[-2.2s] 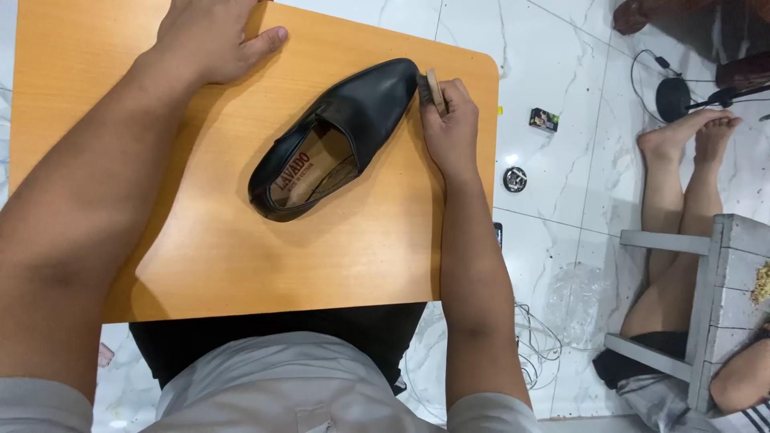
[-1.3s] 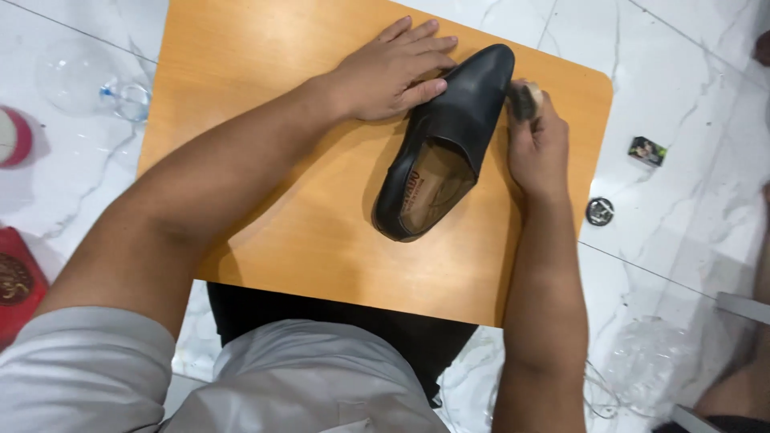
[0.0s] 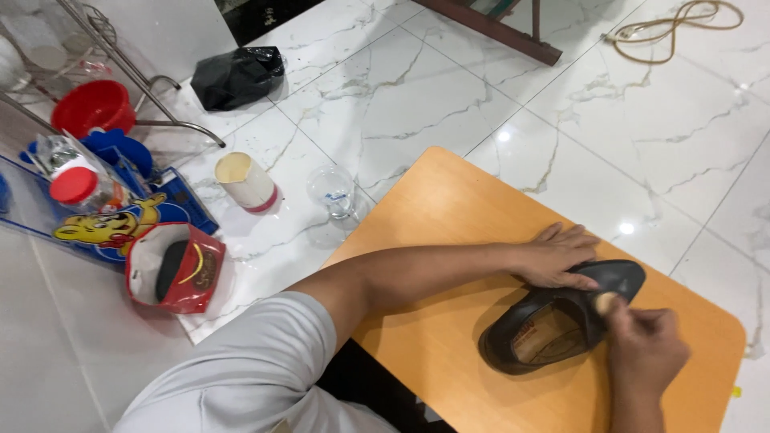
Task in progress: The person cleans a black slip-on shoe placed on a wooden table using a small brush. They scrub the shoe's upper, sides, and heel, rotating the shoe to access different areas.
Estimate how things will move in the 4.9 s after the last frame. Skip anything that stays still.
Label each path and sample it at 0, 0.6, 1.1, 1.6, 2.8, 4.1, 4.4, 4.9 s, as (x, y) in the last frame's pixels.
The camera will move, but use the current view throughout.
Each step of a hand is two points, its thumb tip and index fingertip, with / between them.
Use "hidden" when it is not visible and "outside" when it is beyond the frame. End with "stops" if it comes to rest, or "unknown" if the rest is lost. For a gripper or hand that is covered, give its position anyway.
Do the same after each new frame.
small wooden shoe brush: (611, 307) (612, 298) (640, 290) (626, 279) (670, 304) (609, 315) (613, 333) (610, 350)
left hand: (595, 287)/(598, 258) (595, 280)/(607, 259) (584, 276)/(603, 259) (586, 273)/(605, 257) (588, 274)/(578, 270) (641, 302)/(611, 276) (638, 320)/(620, 275) (642, 326)/(632, 272)
right hand: (627, 295)/(638, 318) (619, 295)/(636, 318) (642, 284)/(650, 308) (632, 270)/(648, 291) (686, 304)/(683, 317) (633, 306)/(638, 337) (639, 323)/(637, 346) (636, 333)/(640, 357)

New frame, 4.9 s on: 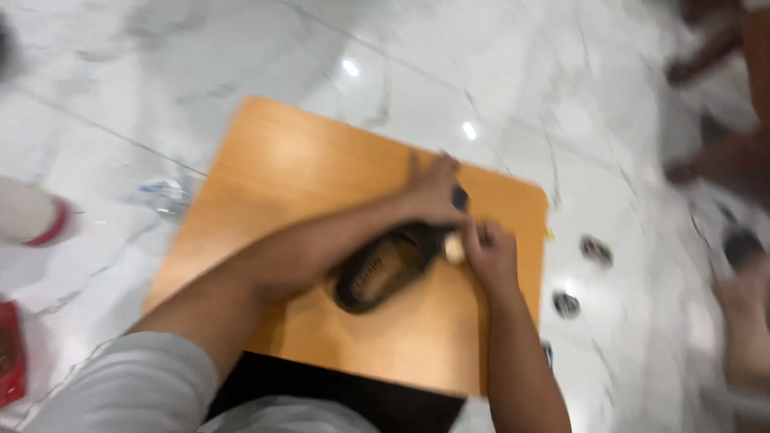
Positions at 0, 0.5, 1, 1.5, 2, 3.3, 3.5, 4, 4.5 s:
black slip-on shoe: (401, 253) (392, 243) (396, 242) (393, 251) (394, 252) (389, 242) stops
small wooden shoe brush: (457, 245) (430, 251) (440, 249) (438, 257) (424, 269) (435, 253) (407, 266) (420, 252) (433, 232)
left hand: (472, 217)/(457, 172) (458, 210)/(441, 200) (462, 210)/(449, 160) (456, 218)/(442, 206) (460, 218)/(447, 203) (459, 210)/(439, 202) stops
right hand: (471, 224)/(478, 242) (439, 229)/(449, 248) (448, 225)/(464, 246) (446, 237)/(458, 254) (439, 238)/(452, 260) (444, 225)/(453, 245) (425, 232)/(438, 253) (436, 224)/(445, 244) (448, 212)/(455, 230)

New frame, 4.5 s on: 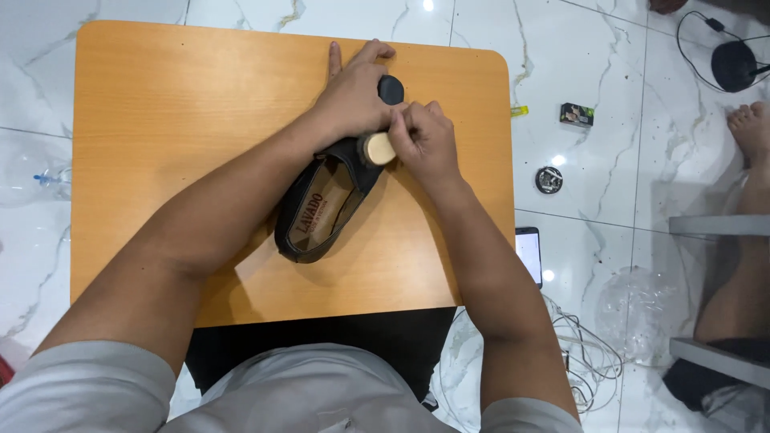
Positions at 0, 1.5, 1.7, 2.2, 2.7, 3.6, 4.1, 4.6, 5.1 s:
small wooden shoe brush: (381, 148) (384, 156) (386, 154) (382, 162) (391, 142) (392, 171) (400, 165) (385, 175) (370, 194)
left hand: (406, 106)/(386, 106) (405, 105)/(395, 87) (405, 106)/(396, 93) (405, 105)/(401, 78) (408, 104)/(401, 74) (410, 110)/(401, 89) stops
right hand: (393, 118)/(406, 139) (391, 131)/(408, 153) (396, 130)/(419, 154) (396, 135)/(409, 155) (403, 129)/(413, 150) (400, 148)/(416, 165) (403, 144)/(420, 161) (390, 153)/(406, 170) (377, 161)/(408, 180)

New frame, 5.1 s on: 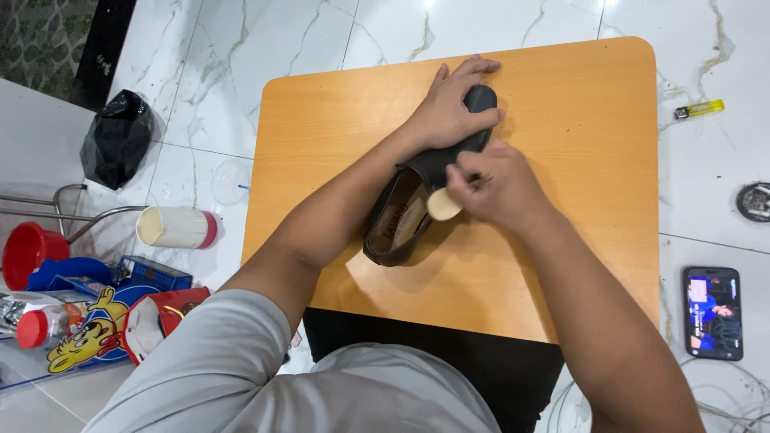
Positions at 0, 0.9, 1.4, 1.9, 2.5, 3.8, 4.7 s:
small wooden shoe brush: (446, 201) (447, 195) (471, 165) (485, 161) (441, 204) (474, 165) (477, 164)
left hand: (499, 112)/(498, 88) (497, 115)/(492, 106) (495, 112)/(496, 82) (497, 112)/(497, 80) (496, 113)/(494, 98) (492, 110)/(491, 98) (494, 109)/(494, 90)
right hand: (456, 167)/(487, 187) (454, 162)/(485, 181) (477, 138)/(498, 160) (491, 140)/(506, 157) (444, 173)/(475, 191) (478, 140)/(502, 163) (486, 143)/(504, 164)

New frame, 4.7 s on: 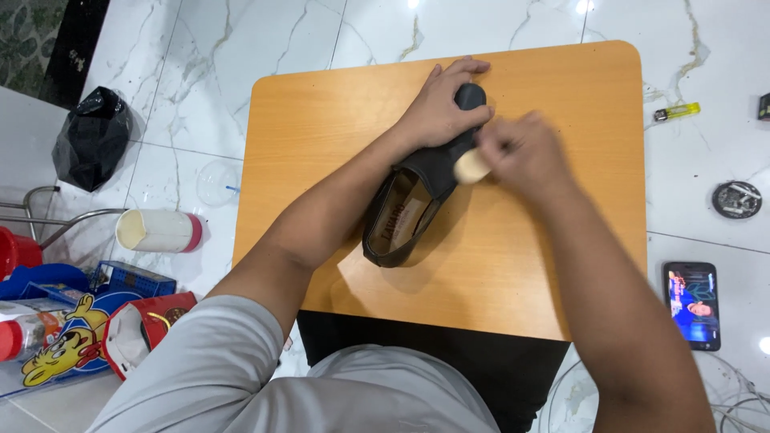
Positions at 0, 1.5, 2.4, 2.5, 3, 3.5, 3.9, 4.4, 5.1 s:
small wooden shoe brush: (474, 165) (457, 190) (437, 202) (431, 208) (441, 201) (472, 168) (453, 188) (440, 196) (438, 202)
left hand: (489, 110)/(488, 92) (488, 110)/(484, 97) (486, 110)/(476, 106) (485, 111)/(471, 109) (481, 107)/(476, 93) (481, 105)/(481, 91) (478, 103)/(482, 79) (477, 101)/(479, 78) (486, 104)/(489, 78)
right hand: (482, 144)/(500, 165) (458, 157)/(480, 176) (439, 163)/(468, 184) (433, 166)/(464, 184) (438, 165)/(472, 183) (471, 139)/(491, 162) (451, 152)/(481, 174) (440, 159)/(471, 183) (440, 162)/(458, 181)

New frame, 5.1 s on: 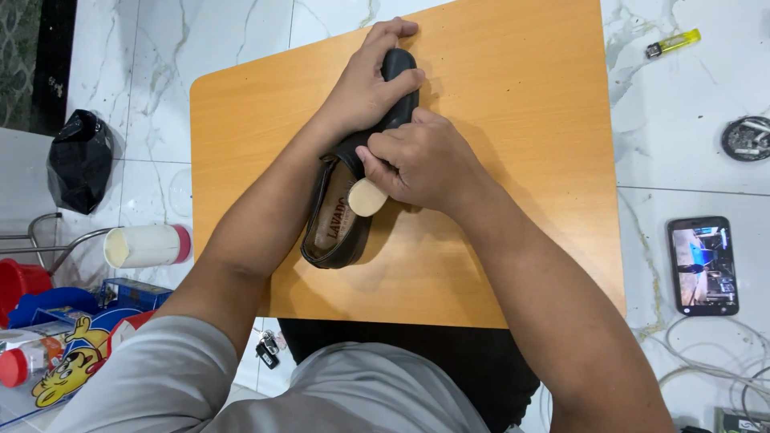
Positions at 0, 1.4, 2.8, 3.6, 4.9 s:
black slip-on shoe: (357, 162) (370, 151) (330, 111) (344, 122) (346, 118)
small wooden shoe brush: (369, 194) (403, 312) (467, 29) (431, 59) (443, 67)
left hand: (418, 73)/(420, 41) (420, 71)/(406, 63) (334, 119)/(315, 65) (386, 154)/(344, 110) (384, 154)/(342, 109)
right hand: (363, 149)/(390, 166) (396, 278)/(435, 292) (466, 38)/(485, 1) (438, 68)/(440, 38) (449, 67)/(443, 55)

